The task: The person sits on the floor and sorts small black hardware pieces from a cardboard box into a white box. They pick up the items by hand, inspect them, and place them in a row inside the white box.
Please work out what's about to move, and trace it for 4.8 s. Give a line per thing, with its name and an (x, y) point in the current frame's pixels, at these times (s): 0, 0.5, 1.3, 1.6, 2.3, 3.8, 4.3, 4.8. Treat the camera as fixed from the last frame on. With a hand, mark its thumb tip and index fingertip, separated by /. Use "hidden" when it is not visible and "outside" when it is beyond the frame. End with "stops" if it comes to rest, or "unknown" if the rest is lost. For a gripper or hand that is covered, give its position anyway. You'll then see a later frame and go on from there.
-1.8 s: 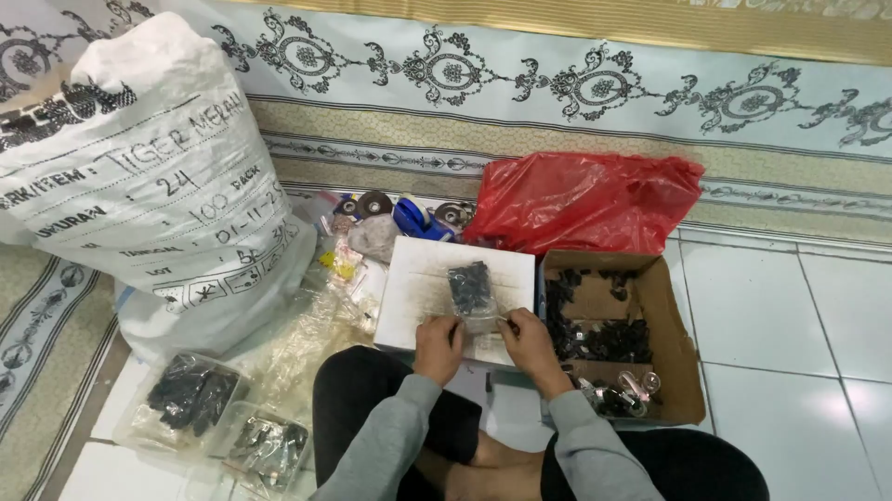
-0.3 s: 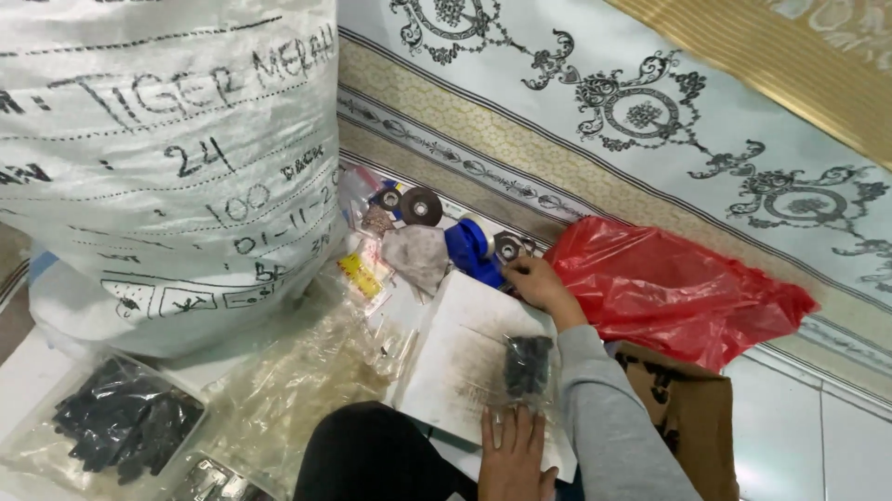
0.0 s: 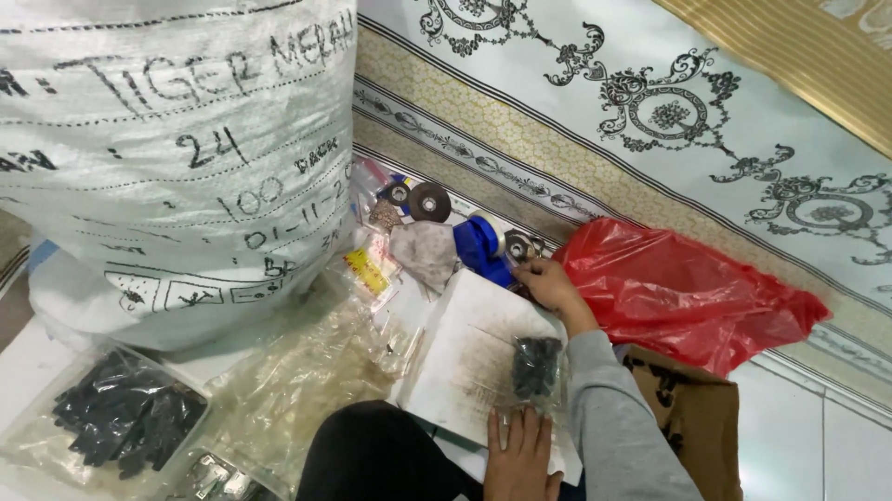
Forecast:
clear plastic bag of black parts: (535, 370) (536, 372) (538, 370) (539, 372) (542, 382) (607, 476) outside (573, 459)
left hand: (562, 478)/(546, 420) (556, 483)/(547, 420) (559, 481)/(549, 418) (562, 475)/(552, 419) (559, 483)/(548, 432) (590, 436)/(577, 407) (586, 498)/outside (572, 457)/(533, 411)
right hand: (513, 269)/(512, 275) (522, 272)/(519, 279) (523, 291)/(529, 279) (546, 292)/(546, 285) (548, 404)/(559, 389) (639, 476)/(598, 445) (599, 476)/(604, 471) (565, 440)/(572, 427)

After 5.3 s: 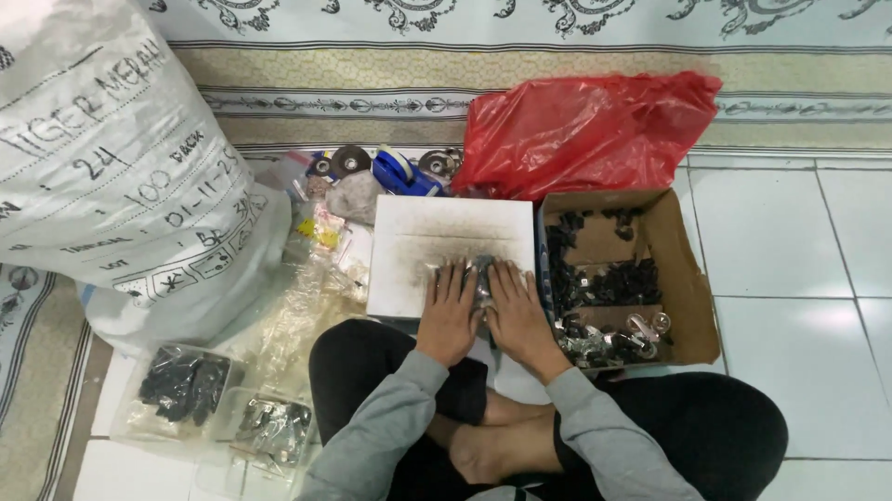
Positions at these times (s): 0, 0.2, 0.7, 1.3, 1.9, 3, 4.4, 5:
clear plastic bag of black parts: (478, 280) (476, 276) (472, 273) (435, 291) (135, 403) (210, 387) stops
left hand: (482, 307)/(476, 269) (482, 304)/(474, 267) (446, 276)/(426, 265) (382, 299)/(374, 282) (113, 444)/(86, 448) (347, 353)/(327, 328) (576, 247)/(576, 232) (592, 244)/(589, 246)
right hand: (488, 306)/(489, 268) (486, 306)/(487, 266) (493, 268)/(511, 255) (458, 268)/(470, 259) (171, 371)/(167, 352) (424, 428)/(418, 381) (638, 283)/(626, 277) (615, 269)/(609, 260)

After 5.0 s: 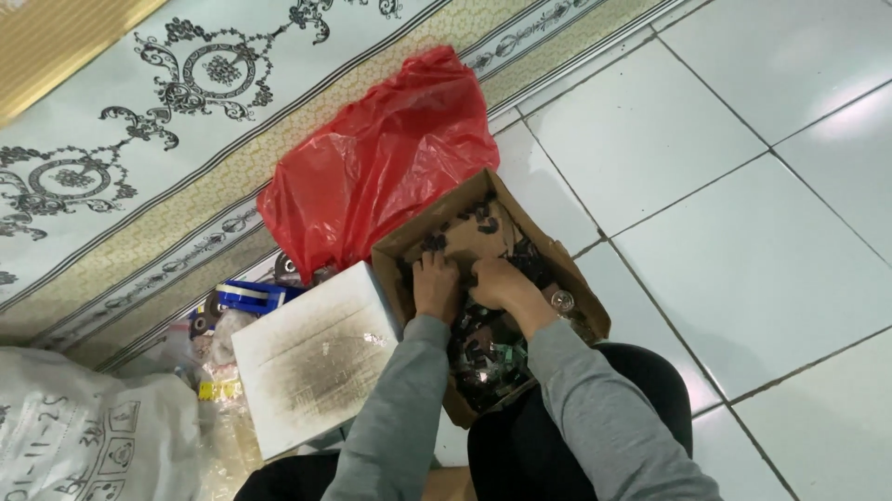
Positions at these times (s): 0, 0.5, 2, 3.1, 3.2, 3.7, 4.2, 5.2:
small black hardware piece: hidden hidden hidden (385, 398) (391, 405) (395, 420) (393, 418) (387, 396)
left hand: (449, 267)/(448, 270) (490, 285)/(492, 278) (474, 301)/(475, 293) (373, 421)/(375, 405) (372, 432)/(374, 415) (382, 445)/(380, 432) (373, 444)/(380, 423) (371, 417)/(378, 410)
right hand: (475, 285)/(476, 272) (499, 281)/(499, 286) (499, 278)/(496, 291) (388, 411)/(389, 403) (386, 418)/(390, 409) (391, 436)/(392, 433) (394, 429)/(392, 429) (376, 420)/(376, 414)

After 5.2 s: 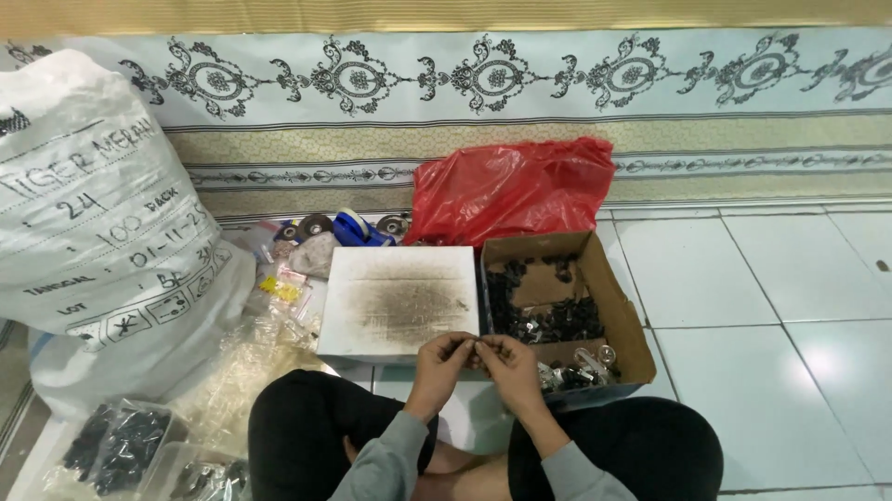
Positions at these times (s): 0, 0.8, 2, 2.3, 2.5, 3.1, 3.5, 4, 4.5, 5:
small black hardware piece: (477, 340) (456, 271) stops
left hand: (471, 342)/(477, 340) (443, 322)/(453, 315) (453, 329)/(461, 320) (508, 337)/(516, 331) (543, 338)/(546, 341) (550, 339)/(557, 329) (554, 338)/(555, 331) (553, 338)/(549, 337) (562, 337)/(562, 333) (568, 344)/(566, 340)
right hand: (478, 344)/(474, 343) (448, 266)/(449, 264) (571, 339)/(586, 345) (571, 351)/(575, 339) (583, 352)/(582, 342) (590, 334)/(586, 330) (588, 342)/(583, 345) (581, 337)/(580, 347) (576, 335)/(574, 344) (577, 342)/(573, 350)

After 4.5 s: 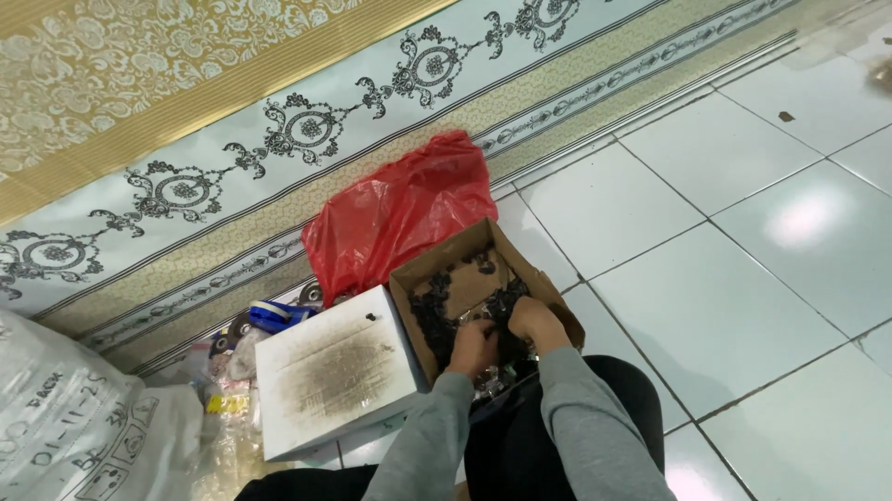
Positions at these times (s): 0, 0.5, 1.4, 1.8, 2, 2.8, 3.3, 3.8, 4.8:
small black hardware piece: hidden hidden hidden hidden hidden hidden outside outside (338, 392)
left hand: (498, 333)/(499, 327) (499, 341)/(499, 336) (512, 304)/(507, 300) (506, 321)/(506, 319) (498, 335)/(498, 333) (378, 448)/(382, 438) outside outside (307, 407)/(310, 387)
right hand: (515, 323)/(520, 330) (512, 332)/(513, 341) (526, 308)/(528, 314) (506, 319)/(517, 318) (504, 337)/(513, 340) (447, 408)/(447, 410) outside outside (308, 398)/(313, 398)

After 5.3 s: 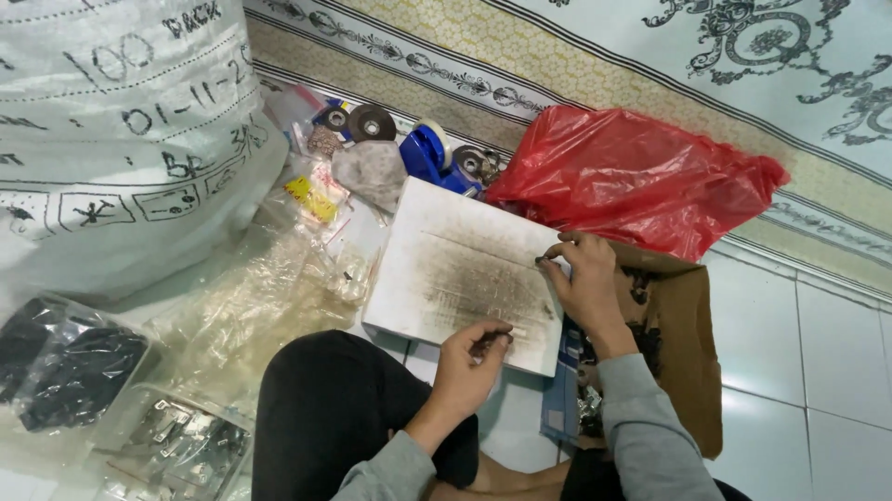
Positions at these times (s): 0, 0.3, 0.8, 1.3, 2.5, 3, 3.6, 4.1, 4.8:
small black hardware piece: hidden hidden hidden hidden hidden hidden hidden (680, 385) (606, 437)
left hand: (504, 338)/(512, 329) (503, 339)/(513, 329) (505, 337)/(512, 330) (538, 369)/(545, 360) (642, 361)/(635, 354) (623, 348)/(615, 353) (638, 361)/(626, 356) (672, 390)/(669, 385) (600, 445)/(597, 428)
right hand: (542, 263)/(550, 254) (542, 265)/(547, 256) (544, 268)/(550, 252) (678, 397)/(678, 382) (656, 370)/(648, 383) (648, 369)/(637, 373) (623, 352)/(616, 359) (700, 387)/(686, 388) (614, 443)/(605, 436)

